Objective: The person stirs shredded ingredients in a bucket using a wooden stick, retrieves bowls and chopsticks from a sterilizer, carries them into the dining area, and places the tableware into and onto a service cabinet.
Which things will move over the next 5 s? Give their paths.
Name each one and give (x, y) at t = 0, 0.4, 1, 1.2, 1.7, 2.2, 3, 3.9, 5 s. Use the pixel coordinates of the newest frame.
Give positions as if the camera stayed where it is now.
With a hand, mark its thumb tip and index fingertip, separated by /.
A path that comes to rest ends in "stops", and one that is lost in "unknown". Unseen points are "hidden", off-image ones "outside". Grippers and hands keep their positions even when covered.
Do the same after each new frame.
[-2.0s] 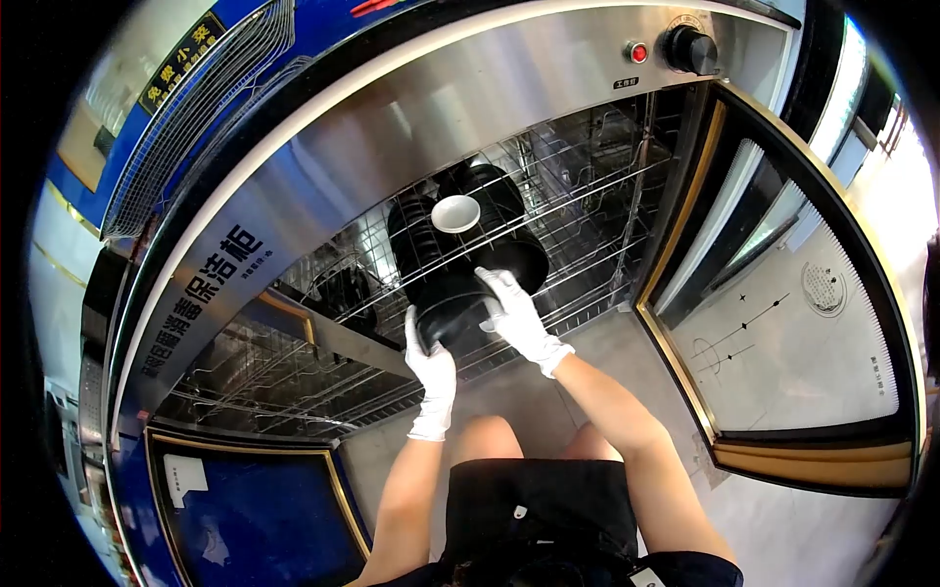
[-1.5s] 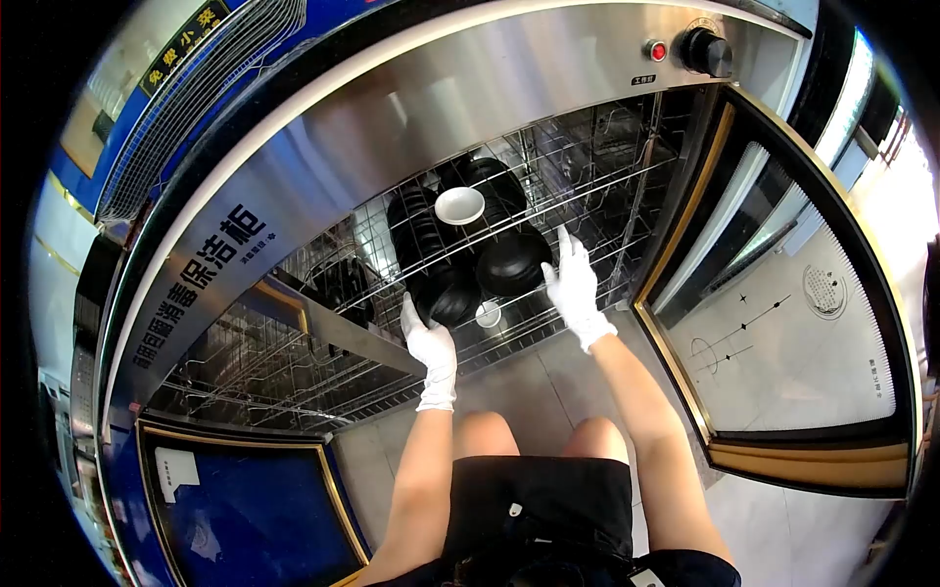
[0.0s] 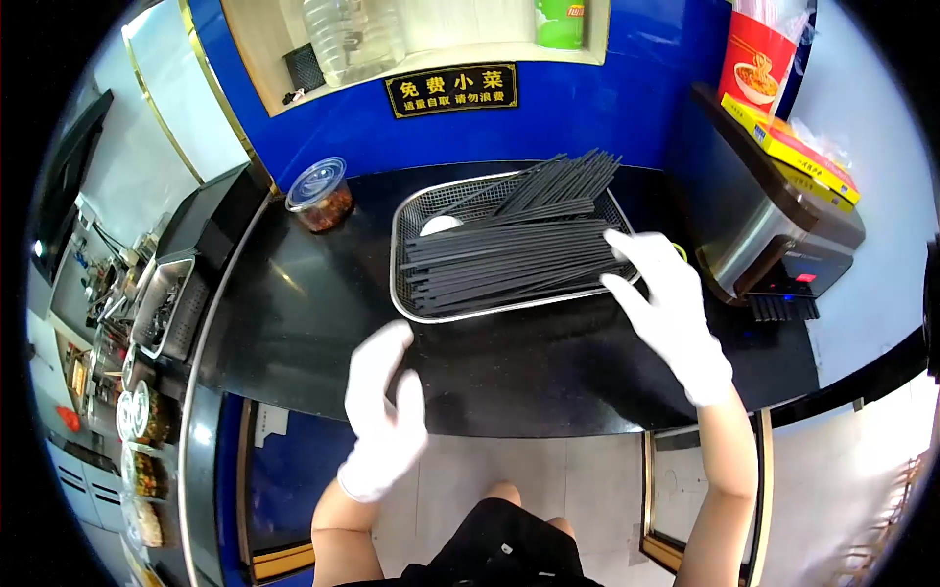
small white dish: (439, 226) (439, 226) (448, 223) (449, 217) (427, 173) (528, 499) (598, 367) hidden hidden
gold-framed glass cabinet door: (690, 492) (690, 492) (690, 492) (690, 492) (690, 492) (690, 492) (721, 500) (686, 499) (625, 416)
left hand: (408, 373)/(405, 336) (405, 205)/(411, 201) (444, 217)/(433, 219) (439, 220)/(434, 225) (357, 174)/(373, 198) (527, 490)/(525, 504) (590, 369)/(585, 364) (451, 524)/(447, 515) (255, 559)/(231, 541)
right hand: (617, 282)/(616, 236) (517, 228)/(513, 181) (437, 212)/(444, 214) (432, 207)/(443, 213) (417, 166)/(439, 167) (567, 534)/(558, 526) (758, 582)/(773, 574) outside (660, 490)/(653, 496)

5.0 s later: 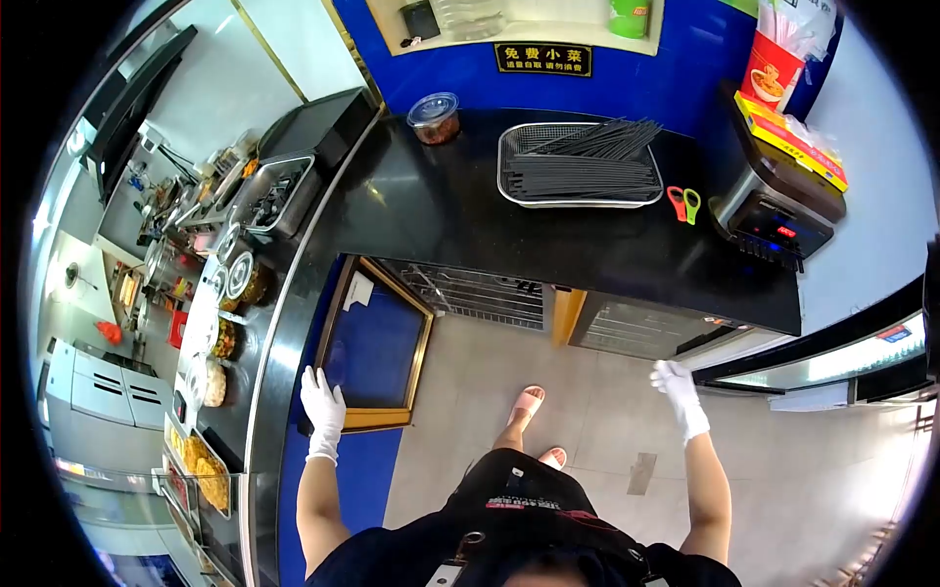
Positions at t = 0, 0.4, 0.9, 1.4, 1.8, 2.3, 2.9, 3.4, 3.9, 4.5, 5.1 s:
gold-framed glass cabinet door: (646, 329) (623, 323) stops
gold-framed glass cabinet door with white label: (373, 345) (373, 345) (373, 345) (358, 347) (364, 349) (383, 354) (415, 336) (444, 295) (391, 294) stops
black spoon: hidden hidden hidden hidden hidden hidden (521, 352) (524, 354) (313, 282) (274, 253) (259, 249)
left hand: (334, 387)/(318, 369) (443, 351)/(439, 340) (301, 441)/(291, 451) (307, 399)/(303, 397) (323, 387)/(312, 382) (352, 403)/(342, 392) (429, 380)/(415, 377) (384, 382)/(381, 373) (220, 286)/(217, 286) (228, 299)/(229, 303) (225, 277)/(220, 275)
right hand: (660, 362)/(654, 369) (510, 346)/(513, 334) (521, 292)/(527, 284) (534, 283)/(541, 279) (534, 284)/(538, 283) (532, 286)/(533, 287) (544, 359)/(544, 360) (556, 351)/(551, 351) (331, 255)/(329, 258) (289, 229)/(287, 232) (274, 236)/(272, 238)

